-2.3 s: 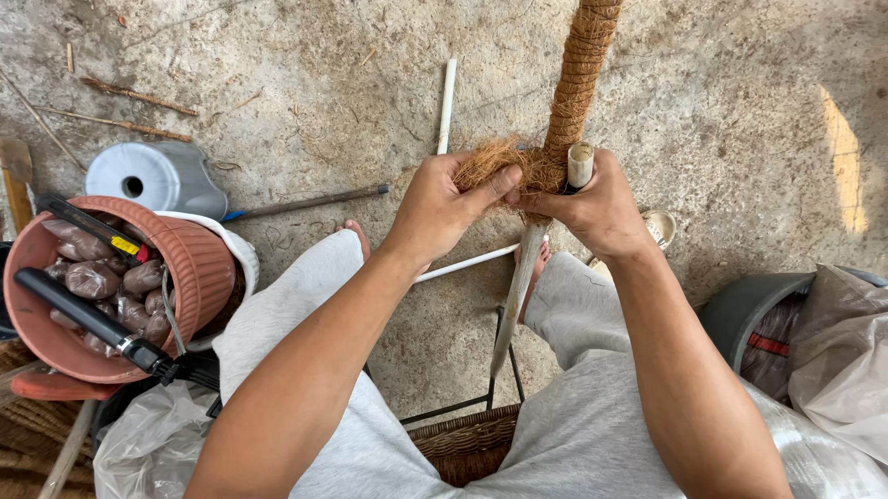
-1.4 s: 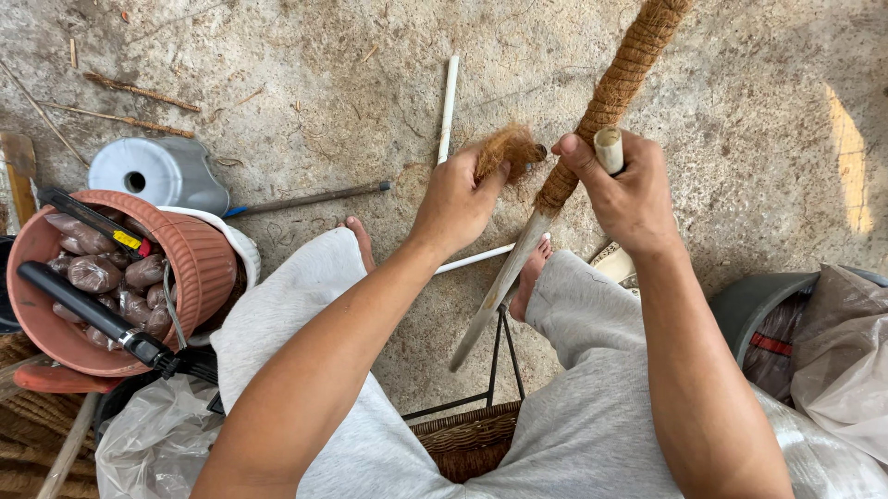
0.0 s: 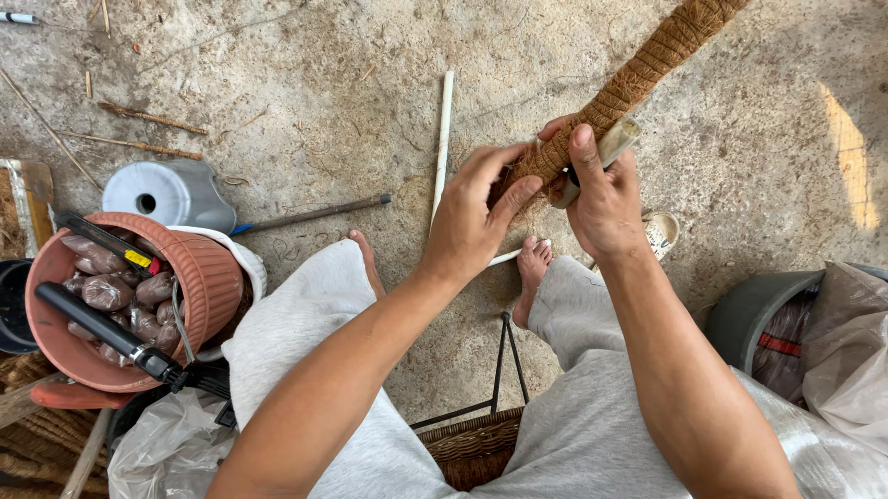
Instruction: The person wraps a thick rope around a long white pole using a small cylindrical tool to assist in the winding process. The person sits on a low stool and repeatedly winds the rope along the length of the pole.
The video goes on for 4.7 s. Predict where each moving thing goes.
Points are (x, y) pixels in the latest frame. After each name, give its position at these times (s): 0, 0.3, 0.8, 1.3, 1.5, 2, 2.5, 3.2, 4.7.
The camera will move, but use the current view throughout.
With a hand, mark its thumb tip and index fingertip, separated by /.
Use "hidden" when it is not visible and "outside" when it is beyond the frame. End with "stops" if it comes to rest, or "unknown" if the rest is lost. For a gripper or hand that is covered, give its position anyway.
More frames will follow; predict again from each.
white pole wrapped in brown coir: (558, 152) (557, 155) (548, 165) (546, 169) (545, 172) (539, 173) (547, 174) (544, 164) (525, 162)
short pipe with black thread: (610, 147) (611, 150) (576, 150) (585, 143) (581, 148) (573, 149) (591, 153) (599, 153) (558, 168)
tuft of brown coir fiber: (508, 183) (518, 185) (537, 216) (513, 215) (513, 214) (514, 221) (521, 228) (514, 200) (482, 157)
left hand: (537, 187)/(528, 153) (550, 191)/(527, 174) (539, 184)/(539, 216) (516, 184)/(538, 205) (517, 186)/(541, 205) (505, 192)/(534, 206) (512, 194)/(544, 213) (544, 200)/(547, 209) (489, 155)/(492, 156)
right hand: (584, 132)/(551, 139) (585, 134)/(548, 143) (533, 141)/(547, 176) (545, 124)/(549, 165) (544, 125)/(548, 167) (536, 131)/(547, 177) (556, 136)/(540, 167) (567, 155)/(563, 178) (508, 193)/(524, 201)

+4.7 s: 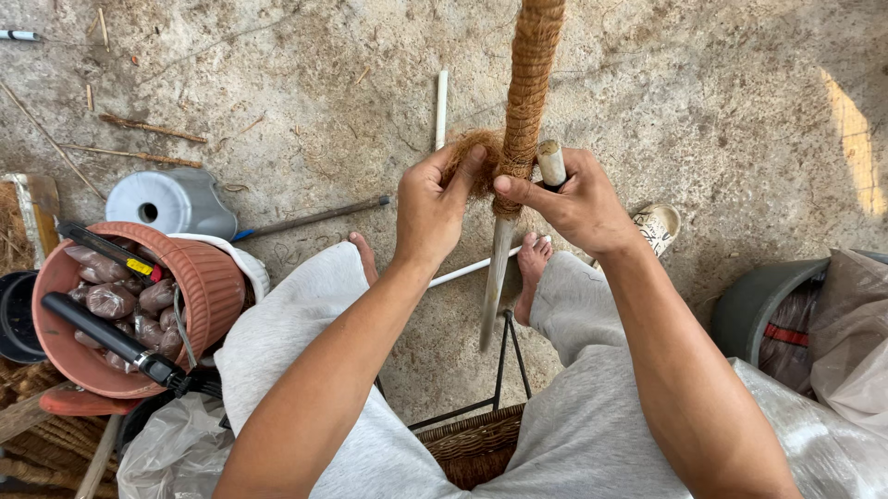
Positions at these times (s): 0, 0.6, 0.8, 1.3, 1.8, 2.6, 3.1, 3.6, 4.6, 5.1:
white pole wrapped in brown coir: (518, 159) (539, 151) (542, 149) (553, 147) (541, 150) (530, 158) (538, 149) (549, 151) (530, 147) (520, 144)
short pipe with black thread: (551, 165) (578, 148) (579, 149) (591, 148) (579, 155) (572, 161) (575, 152) (589, 152) (575, 155) (549, 179)
tuft of brown coir fiber: (475, 157) (485, 163) (489, 165) (480, 154) (503, 180) (503, 197) (496, 186) (502, 205) (510, 201) (500, 184)
left hand: (480, 154)/(485, 155) (482, 167)/(487, 194) (473, 168)/(484, 185) (475, 149)/(474, 154) (482, 166)/(526, 174) (536, 207)/(533, 186) (522, 190)/(518, 166) (457, 168)/(508, 159) (490, 170)/(498, 212) (488, 161)/(503, 178)
right hand: (501, 191)/(518, 199) (529, 160)/(547, 177) (529, 162)/(543, 174) (537, 159)/(534, 162) (523, 170)/(552, 190) (517, 180)/(529, 186) (519, 166)/(550, 188) (530, 170)/(568, 193) (511, 175)/(556, 184) (498, 201)/(522, 210)

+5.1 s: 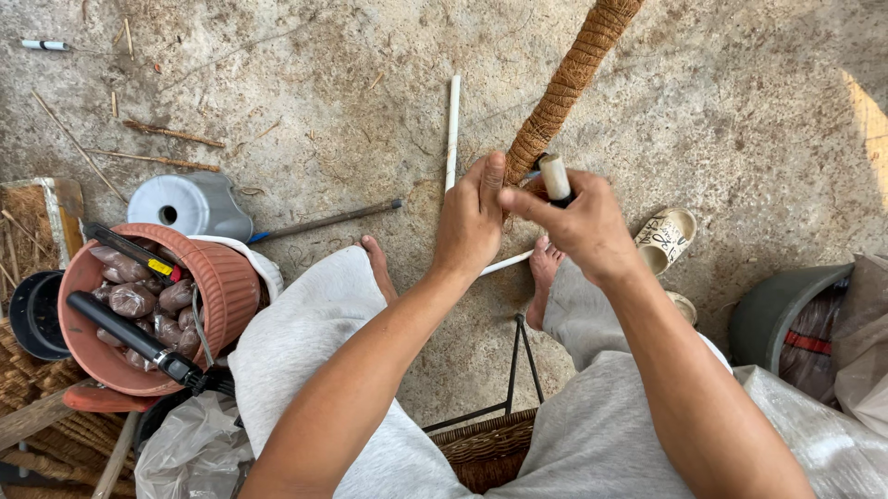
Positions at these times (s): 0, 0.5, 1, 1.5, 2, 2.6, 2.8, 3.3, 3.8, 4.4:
white pole wrapped in brown coir: (527, 147) (528, 149) (528, 153) (531, 154) (560, 162) (570, 154) (559, 157) (550, 157) (556, 159) (563, 157)
short pipe with black thread: (556, 180) (562, 171) (570, 164) (566, 164) (598, 153) (601, 151) (590, 153) (579, 161) (583, 155) (594, 156)
tuft of brown coir fiber: (508, 186) (508, 177) (505, 171) (494, 183) (508, 184) (491, 154) (498, 162) (483, 156) (497, 183) (512, 199)
left hand: (495, 163)/(511, 181) (510, 184)/(517, 163) (530, 189)/(523, 167) (530, 202)/(504, 178) (520, 183)/(508, 157) (482, 164)/(480, 140) (506, 171)/(501, 146) (500, 154)/(507, 145) (530, 173)/(538, 131) (512, 157)/(505, 113)
right hand: (506, 202)/(530, 212) (523, 194)/(523, 185) (540, 175)/(534, 177) (516, 174)/(532, 191) (552, 156)/(548, 155) (541, 172)/(558, 154) (528, 177)/(545, 152) (512, 183)/(529, 165) (521, 187)/(527, 140) (526, 181)/(540, 148)

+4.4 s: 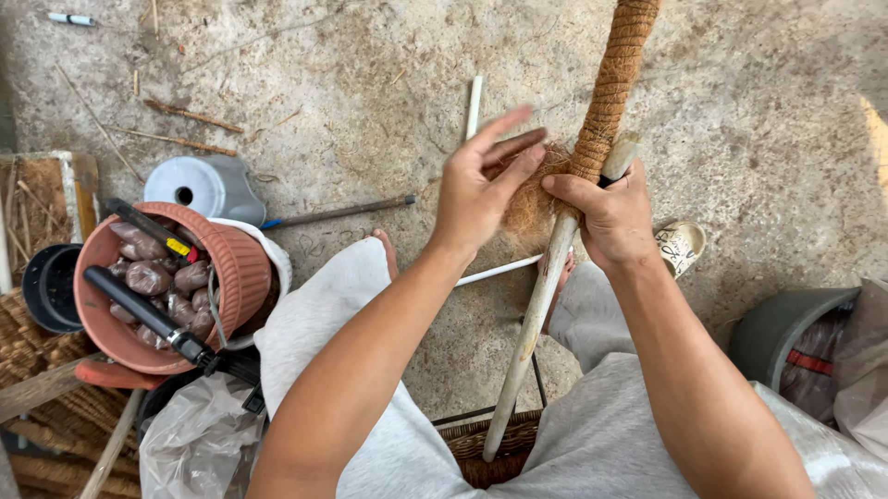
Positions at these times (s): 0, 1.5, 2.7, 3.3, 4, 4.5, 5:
white pole wrapped in brown coir: (587, 159) (532, 149) (558, 135) (578, 158) (787, 341) outside (674, 485)
short pipe with black thread: (619, 159) (579, 148) (602, 146) (640, 164) outside outside outside
tuft of brown coir fiber: (533, 198) (486, 165) (524, 152) (545, 182) hidden hidden hidden
left hand: (539, 156)/(531, 113) (509, 159)/(525, 156) (533, 159)/(532, 158) (584, 194)/(570, 185) (850, 400)/(744, 387) outside/(816, 401) (617, 470)/(599, 456)
right hand: (549, 181)/(564, 150) (515, 165)/(537, 166) (545, 146)/(561, 171) (569, 158)/(580, 182) outside outside outside

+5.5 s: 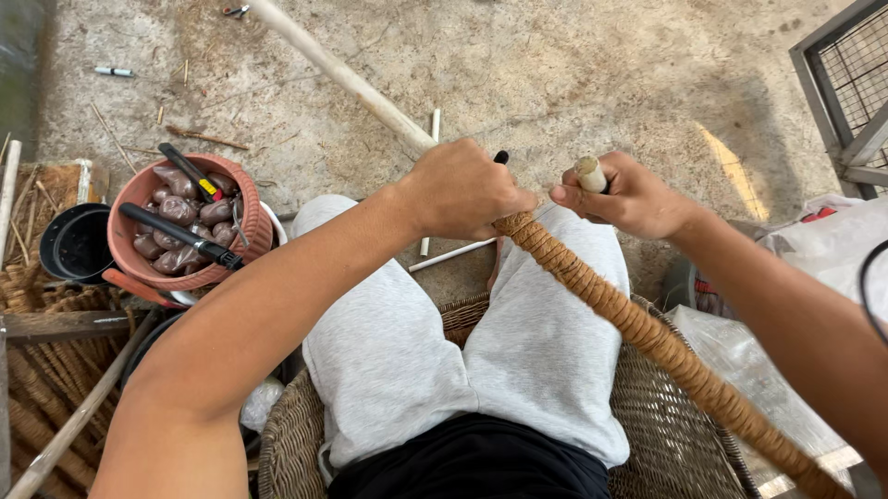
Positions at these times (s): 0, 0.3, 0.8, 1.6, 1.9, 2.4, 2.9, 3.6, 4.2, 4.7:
white pole wrapped in brown coir: (520, 227) (485, 231) (441, 226) (483, 125) (504, 54) (505, 129) (529, 206) (471, 203) (454, 206) (444, 82)
short pipe with black thread: (591, 176) (541, 203) (499, 201) (522, 165) (494, 172) (482, 176) (607, 95) (535, 165) (496, 163) (494, 140)
left hand: (507, 227)/(495, 209) (473, 216)/(460, 208) (425, 211)/(400, 207) (442, 158)/(427, 162) (481, 73)/(465, 94) (500, 132)/(487, 131) (500, 204)/(498, 193) (467, 175)/(438, 178) (429, 165)/(424, 168) (435, 117)/(422, 135)
right hand: (557, 197)/(596, 216) (509, 209)/(532, 235) (475, 203)/(485, 226) (505, 158)/(504, 184) (484, 158)/(489, 170) (487, 170)/(513, 176) (574, 114)/(584, 112) (508, 172)/(526, 196) (468, 166)/(481, 185) (473, 131)/(485, 164)

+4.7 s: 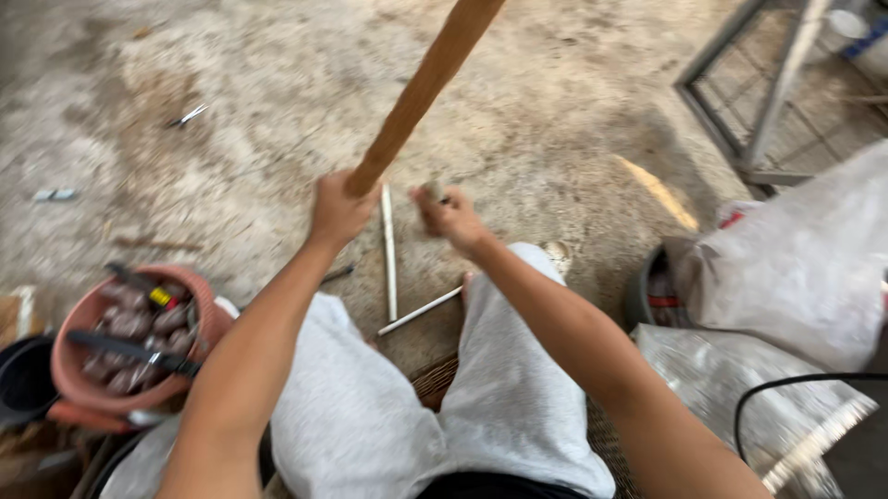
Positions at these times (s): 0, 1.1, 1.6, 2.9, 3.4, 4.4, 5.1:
white pole wrapped in brown coir: (382, 152) (468, 241) (457, 280) (420, 224) (413, 241) (384, 173) (435, 214)
short pipe with black thread: (436, 195) (466, 186) (485, 208) (442, 212) (435, 207) (454, 213) (461, 215)
left hand: (379, 183)/(369, 201) (443, 242)/(441, 239) (448, 255)/(431, 262) (401, 223)/(392, 224) (393, 234)/(374, 244) (400, 204)/(391, 207) (437, 240)/(428, 239)
right hand: (415, 191)/(432, 217) (462, 193)/(481, 194) (464, 233)/(496, 241) (430, 215)/(434, 234) (415, 212)/(424, 227) (421, 215)/(449, 244) (428, 210)/(442, 225)

